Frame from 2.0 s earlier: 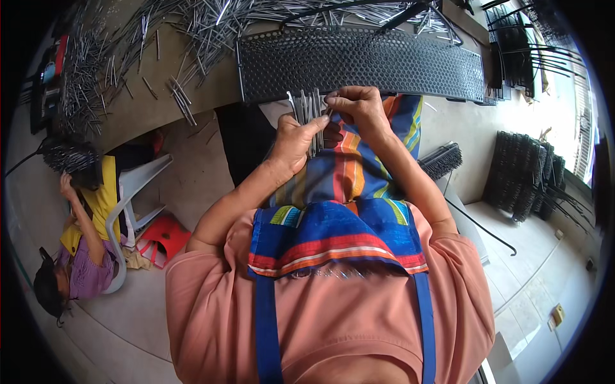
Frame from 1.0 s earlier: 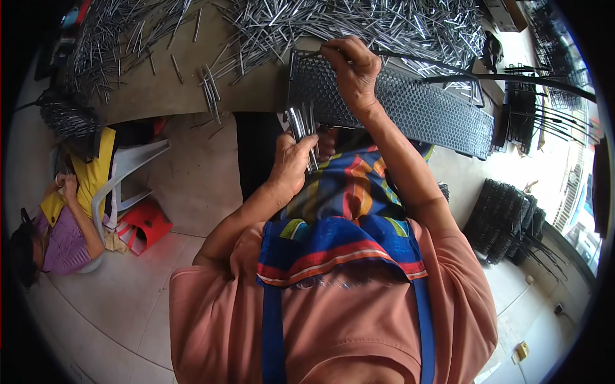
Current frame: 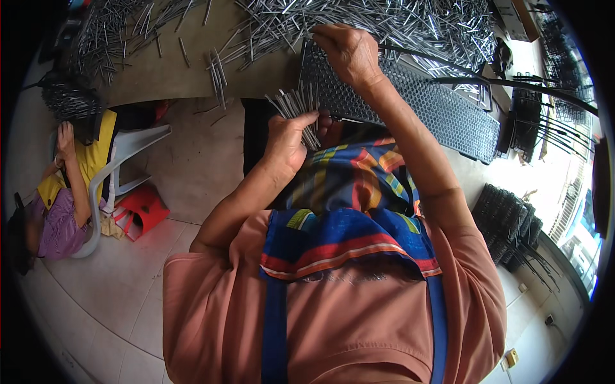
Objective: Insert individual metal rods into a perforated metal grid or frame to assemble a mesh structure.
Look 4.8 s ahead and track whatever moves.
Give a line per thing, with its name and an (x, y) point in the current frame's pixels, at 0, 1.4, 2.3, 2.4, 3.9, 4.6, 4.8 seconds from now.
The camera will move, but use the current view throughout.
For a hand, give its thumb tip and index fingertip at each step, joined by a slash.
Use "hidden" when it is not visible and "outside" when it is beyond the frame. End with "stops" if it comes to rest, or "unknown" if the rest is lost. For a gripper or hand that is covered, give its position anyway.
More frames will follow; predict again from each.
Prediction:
bundle of metal rods: (300, 109) (314, 134) (308, 107) (307, 106) (313, 100) (313, 94) (312, 92)
left hand: (317, 113)/(321, 110) (325, 145)/(331, 136) (324, 114)/(327, 109) (323, 112)/(326, 107) (331, 106)/(333, 98) (330, 102)/(332, 92) (331, 99)/(333, 90)
right hand: (317, 38)/(317, 32) (353, 42)/(357, 39) (337, 48)/(339, 42) (336, 46)/(338, 39) (348, 52)/(350, 45) (345, 48)/(348, 45) (348, 56)/(352, 49)

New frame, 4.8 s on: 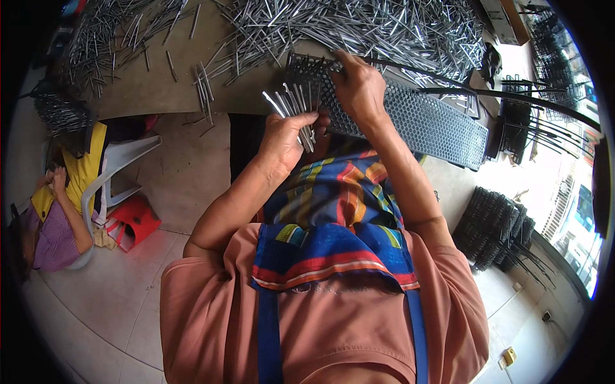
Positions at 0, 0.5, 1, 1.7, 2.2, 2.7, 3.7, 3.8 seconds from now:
bundle of metal rods: (296, 108) (306, 113) (311, 110) (312, 108) (323, 110) (323, 151) (319, 115) (319, 116)
left hand: (315, 114)/(317, 105) (319, 117)/(325, 110) (323, 116)/(326, 109) (323, 112)/(325, 104) (341, 117)/(343, 105) (327, 166)/(338, 159) (329, 126)/(332, 117) (329, 125)/(332, 117)
right hand: (332, 69)/(337, 62) (367, 59)/(370, 58) (346, 63)/(348, 57) (347, 56)/(345, 43) (345, 88)/(355, 76) (377, 68)/(379, 65) (356, 68)/(359, 65) (356, 67)/(359, 64)

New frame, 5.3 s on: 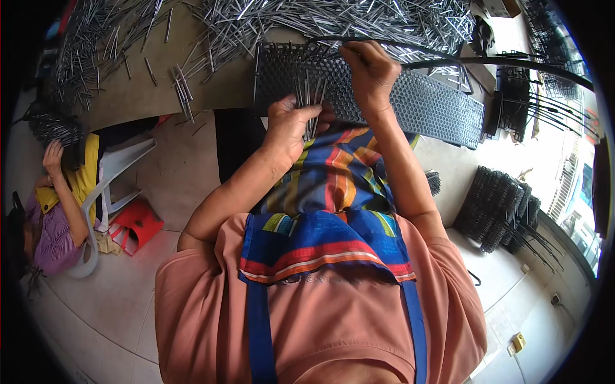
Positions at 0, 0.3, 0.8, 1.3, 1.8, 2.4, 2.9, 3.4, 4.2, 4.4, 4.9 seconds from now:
bundle of metal rods: (310, 98) (310, 97) (317, 96) (314, 95) (323, 92) (328, 84) (329, 92) (334, 91) hidden hidden hidden
left hand: (319, 108)/(322, 100) (319, 103)/(322, 96) (329, 104)/(332, 95) (322, 102)/(330, 94) (328, 101)/(333, 95) (335, 96)/(341, 89) (333, 100)/(341, 95) (337, 98)/(345, 92) (343, 96)/(348, 94) stops
right hand: (347, 49)/(351, 45) (340, 50)/(345, 47) (337, 80)/(340, 81) (375, 55)/(376, 54) (355, 51)/(359, 48) (365, 71)/(367, 77) (372, 53)/(375, 53) (367, 55)/(371, 49) (394, 61)/(396, 58) (387, 63)/(388, 60) (380, 67)/(384, 62)

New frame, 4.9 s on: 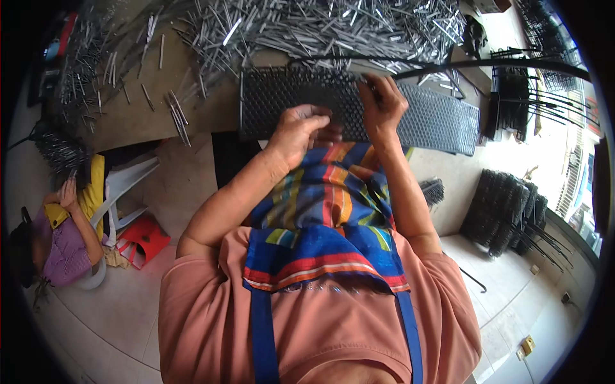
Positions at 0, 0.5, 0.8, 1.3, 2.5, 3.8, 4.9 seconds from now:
bundle of metal rods: hidden hidden hidden hidden outside outside (336, 170)
left hand: (325, 116)/(331, 112) (214, 29)/(187, 16) (243, 14)/(213, 4) (242, 43)/(239, 15) outside outside (347, 190)/(355, 178)
right hand: (364, 83)/(367, 77) (368, 103)/(371, 98) (364, 102)/(367, 97) (366, 103)/(369, 97) outside (450, 20)/(450, 17) (368, 143)/(353, 139)

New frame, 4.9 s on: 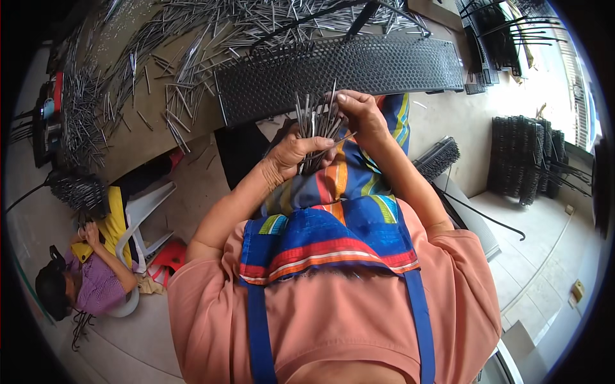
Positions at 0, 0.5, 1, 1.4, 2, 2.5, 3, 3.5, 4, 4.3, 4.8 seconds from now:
bundle of metal rods: (315, 127) (312, 119) (308, 122) (297, 117) (300, 101) (309, 95) (303, 92) (305, 90) (306, 89) (300, 91) (309, 90)
left hand: (331, 143)/(338, 130) (328, 137)/(331, 130) (325, 140)/(327, 131) (316, 131)/(318, 119) (320, 111)/(319, 101) (328, 104)/(326, 89) (323, 103)/(321, 96) (325, 101)/(325, 93) (331, 99)/(329, 89) (323, 98)/(322, 92) (326, 100)/(326, 95)
right hand: (339, 94)/(326, 96) (339, 85)/(334, 89) (368, 56)/(361, 57) (348, 36)/(346, 32) (337, 38)/(335, 35) (326, 81)/(330, 85) (355, 33)/(355, 31) (344, 33)/(346, 31) (332, 71)/(338, 73) (362, 38)/(363, 39) (349, 36)/(351, 31)

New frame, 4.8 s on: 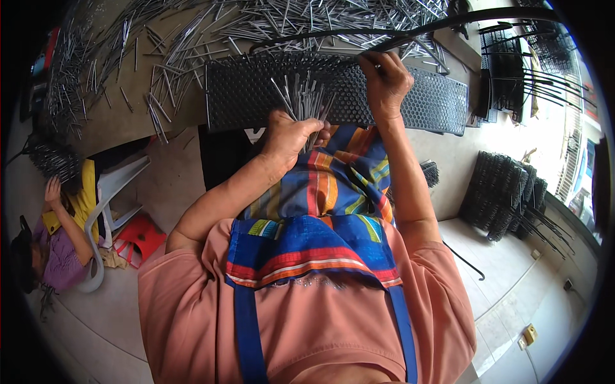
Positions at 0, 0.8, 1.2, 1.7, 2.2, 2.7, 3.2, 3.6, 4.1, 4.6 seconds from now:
bundle of metal rods: (306, 108) (306, 111) (292, 143) (286, 123) (234, 131) (214, 130) (212, 127) stops
left hand: (321, 123)/(323, 118) (323, 124)/(325, 110) (306, 158)/(310, 148) (304, 139)/(306, 129) (255, 140)/(255, 129) (232, 133)/(233, 124) (231, 130)/(232, 122) (231, 131)/(232, 122) (229, 128)/(231, 120) (230, 127)/(231, 117)
right hand: (365, 58)/(369, 53) (351, 93)/(349, 94) (386, 63)/(388, 61) (376, 72)/(379, 69) (275, 82)/(275, 84) (231, 69)/(229, 62) (230, 69)/(228, 64) (226, 86)/(221, 79) (212, 66)/(216, 61) (218, 64)/(220, 56)

